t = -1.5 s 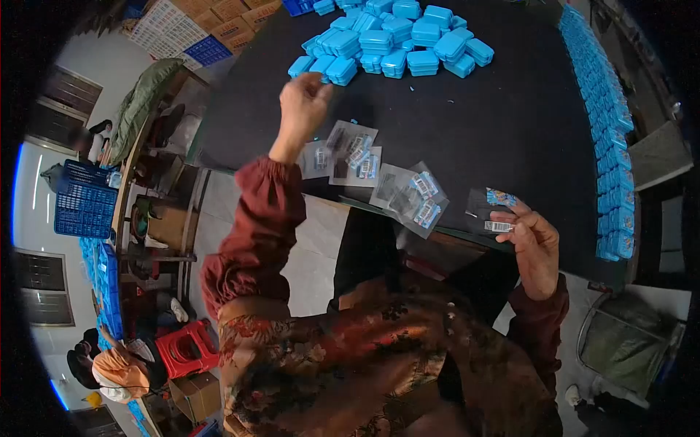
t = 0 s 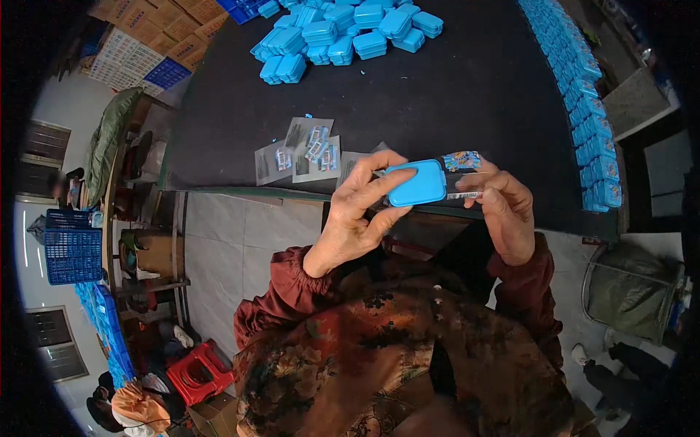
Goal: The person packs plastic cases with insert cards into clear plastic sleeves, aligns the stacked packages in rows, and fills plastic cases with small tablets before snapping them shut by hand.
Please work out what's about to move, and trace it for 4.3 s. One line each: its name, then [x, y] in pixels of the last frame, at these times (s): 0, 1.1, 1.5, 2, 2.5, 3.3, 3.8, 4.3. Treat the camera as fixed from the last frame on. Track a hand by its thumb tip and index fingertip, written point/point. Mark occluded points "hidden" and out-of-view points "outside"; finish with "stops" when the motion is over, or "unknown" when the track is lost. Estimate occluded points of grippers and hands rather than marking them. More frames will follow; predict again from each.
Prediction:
blue plastic case: [416, 184] [459, 185] [463, 196] [464, 186] [469, 188] [449, 196] [455, 198] [460, 194]
clear printed plastic sleeve: [458, 176] [477, 175] [481, 188] [485, 175] [483, 185] [455, 187] [458, 190] [462, 190]
left hand: [409, 211]/[412, 174] [447, 208]/[446, 171] [453, 224]/[446, 174] [454, 211]/[450, 168] [452, 209]/[449, 167] [456, 190]/[443, 165] [461, 202]/[446, 172] [456, 197]/[443, 170]
right hand: [491, 190]/[480, 196] [492, 191]/[497, 172] [506, 190]/[503, 186] [497, 203]/[503, 172] [474, 193]/[483, 162] [440, 224]/[495, 151] [445, 220]/[491, 156] [452, 212]/[505, 152]

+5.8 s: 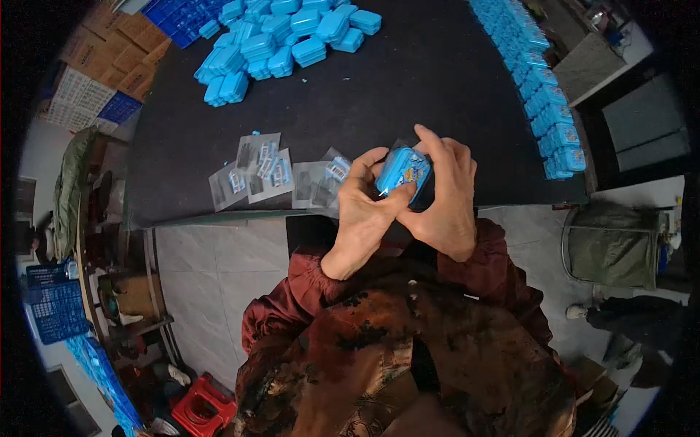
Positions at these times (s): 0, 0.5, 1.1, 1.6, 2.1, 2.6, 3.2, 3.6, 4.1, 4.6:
blue plastic case: [402, 175] [552, 63] [538, 53] hidden hidden hidden hidden hidden hidden hidden
clear printed plastic sleeve: [405, 172] [553, 61] [539, 51] hidden hidden hidden hidden hidden hidden hidden
clear printed plastic sleeve: [332, 175] [332, 175] [332, 175] [332, 175] [332, 179] [373, 171] [383, 160] [387, 174] [393, 186] [388, 205]
left hand: [413, 186]/[392, 152] [371, 179]/[338, 143] [311, 183]/[289, 157] [313, 202]/[305, 185] [338, 208]/[311, 180] [352, 177]/[343, 159] [366, 160]/[365, 180] [359, 172]/[358, 186] [370, 176]/[369, 173] [365, 188]/[364, 174]
right hand: [400, 198]/[418, 130] [541, 55]/[574, 42] [534, 45]/[571, 33] [348, 198]/[341, 151] [335, 170]/[347, 168] [366, 160]/[372, 174] [403, 152]/[400, 166] [412, 161]/[412, 181] [415, 215]/[419, 210] [413, 213]/[408, 213]

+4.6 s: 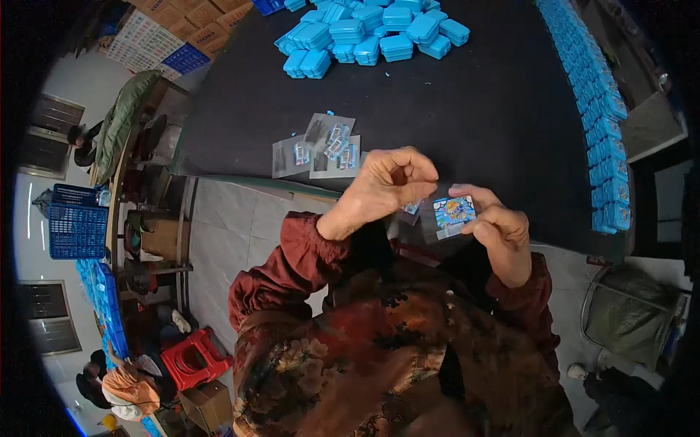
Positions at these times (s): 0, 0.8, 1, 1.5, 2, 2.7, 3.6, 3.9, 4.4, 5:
blue plastic case: [295, 63] [303, 64] [341, 92] [434, 186] [440, 199] [446, 205] [454, 235] [439, 223] [449, 201] [462, 208]
clear printed plastic sleeve: [451, 215] [480, 191] [480, 179] [484, 192] [483, 201] [487, 205] [488, 208] [491, 200] [495, 203] [484, 211]
left hand: [433, 193]/[435, 179] [306, 70]/[298, 52] [343, 108]/[329, 71] [432, 208]/[438, 165] [434, 217]/[443, 177] [442, 208]/[453, 182] [450, 249]/[467, 220] [433, 240]/[446, 198] [446, 221]/[445, 174] [457, 228]/[462, 183]
right hand: [472, 228]/[468, 228] [501, 204]/[501, 211] [497, 205]/[500, 211] [499, 215]/[498, 216] [495, 222]/[495, 223] [494, 220]/[489, 222] [512, 219]/[502, 220] [523, 220]/[508, 226] [524, 226]/[508, 226] [501, 231]/[492, 231]

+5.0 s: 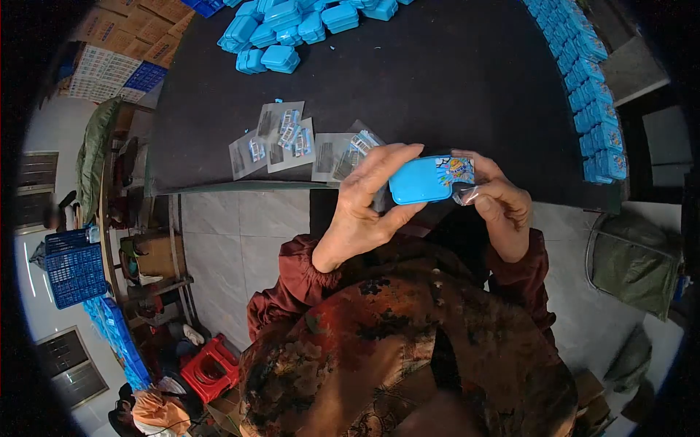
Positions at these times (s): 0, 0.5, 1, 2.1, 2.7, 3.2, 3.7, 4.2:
blue plastic case: [421, 180] [449, 168] [452, 171] [453, 194] [458, 183] [599, 94] [602, 67] [599, 68]
clear printed plastic sleeve: [451, 178] [480, 151] [468, 153] [461, 180] [461, 177] [604, 90] [604, 64] [600, 65]
left hand: [423, 201]/[419, 151] [446, 190]/[437, 150] [417, 171]/[405, 119] [452, 182]/[454, 164] [462, 187]/[453, 163] [429, 163]/[413, 116] [394, 154]/[377, 119] [349, 151]/[328, 123]
right hand: [475, 199]/[465, 200] [467, 166]/[472, 137] [450, 186]/[450, 152] [439, 220]/[490, 137] [449, 206]/[483, 139] [594, 94]/[624, 71] [591, 60]/[625, 57] [592, 58]/[630, 58]

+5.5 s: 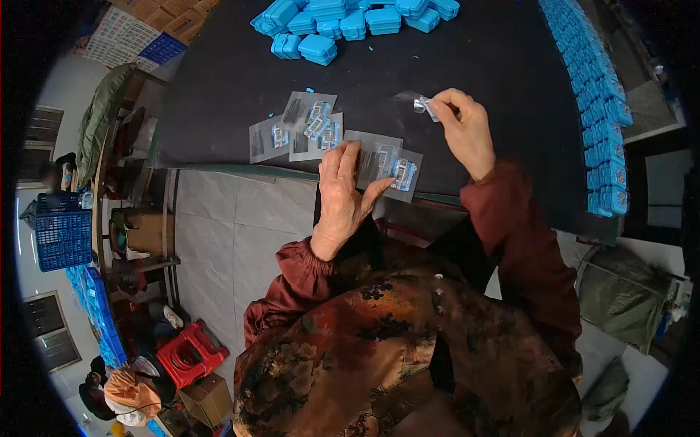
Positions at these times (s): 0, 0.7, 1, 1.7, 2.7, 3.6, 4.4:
blue plastic case: [317, 49] [317, 49] [317, 49] [317, 49] [317, 49] [382, 88] [434, 158]
clear printed plastic sleeve: [417, 107] [476, 153] [467, 161] [443, 176] [441, 203] [488, 150] [495, 169]
left hand: [385, 180]/[361, 144] [447, 156]/[451, 141] [454, 171]/[457, 164] [414, 157]/[416, 155] [422, 171]/[425, 162] [382, 105]/[380, 66] [438, 183]/[446, 137]
right hand: [433, 104]/[432, 107] [466, 167]/[464, 164] [463, 175]/[463, 188] [462, 192]/[467, 167] [464, 221]/[459, 221] [512, 171]/[503, 187] [511, 191]/[499, 192]

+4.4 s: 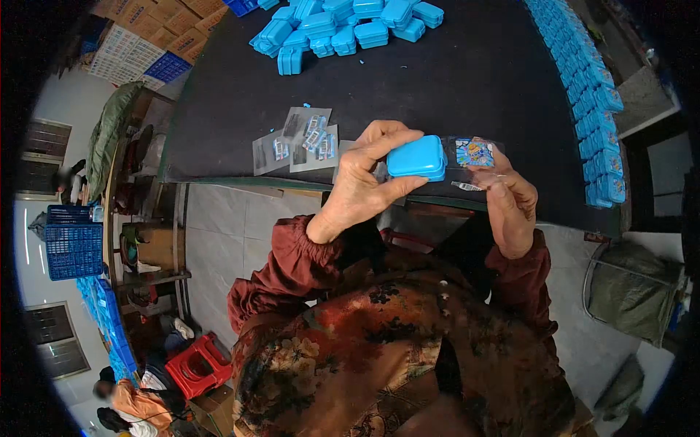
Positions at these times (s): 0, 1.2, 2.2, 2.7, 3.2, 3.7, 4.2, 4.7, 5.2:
blue plastic case: [417, 160] [458, 161] [498, 165] [492, 182] [492, 178] [575, 151] [617, 124] hidden hidden
clear printed plastic sleeve: [471, 163] [485, 156] [496, 155] [488, 174] [487, 172] [572, 149] [619, 122] hidden hidden
clear printed plastic sleeve: [391, 172] [391, 172] [391, 172] [391, 172] [391, 172] [391, 172] [391, 172] [391, 172] [408, 187]
left hand: [423, 183]/[425, 138] [459, 185]/[464, 151] [494, 163]/[484, 132] [494, 174]/[491, 153] [493, 185]/[484, 162] [488, 172]/[470, 135] [447, 156]/[431, 127] [345, 151]/[339, 133] [357, 166]/[363, 152]
right hand: [494, 185]/[483, 187] [484, 177]/[523, 143] [480, 191]/[534, 130] [471, 199]/[502, 136] [479, 201]/[506, 142] [560, 166]/[604, 127] [607, 116]/[640, 118] [524, 163]/[557, 110] [417, 205]/[415, 188]

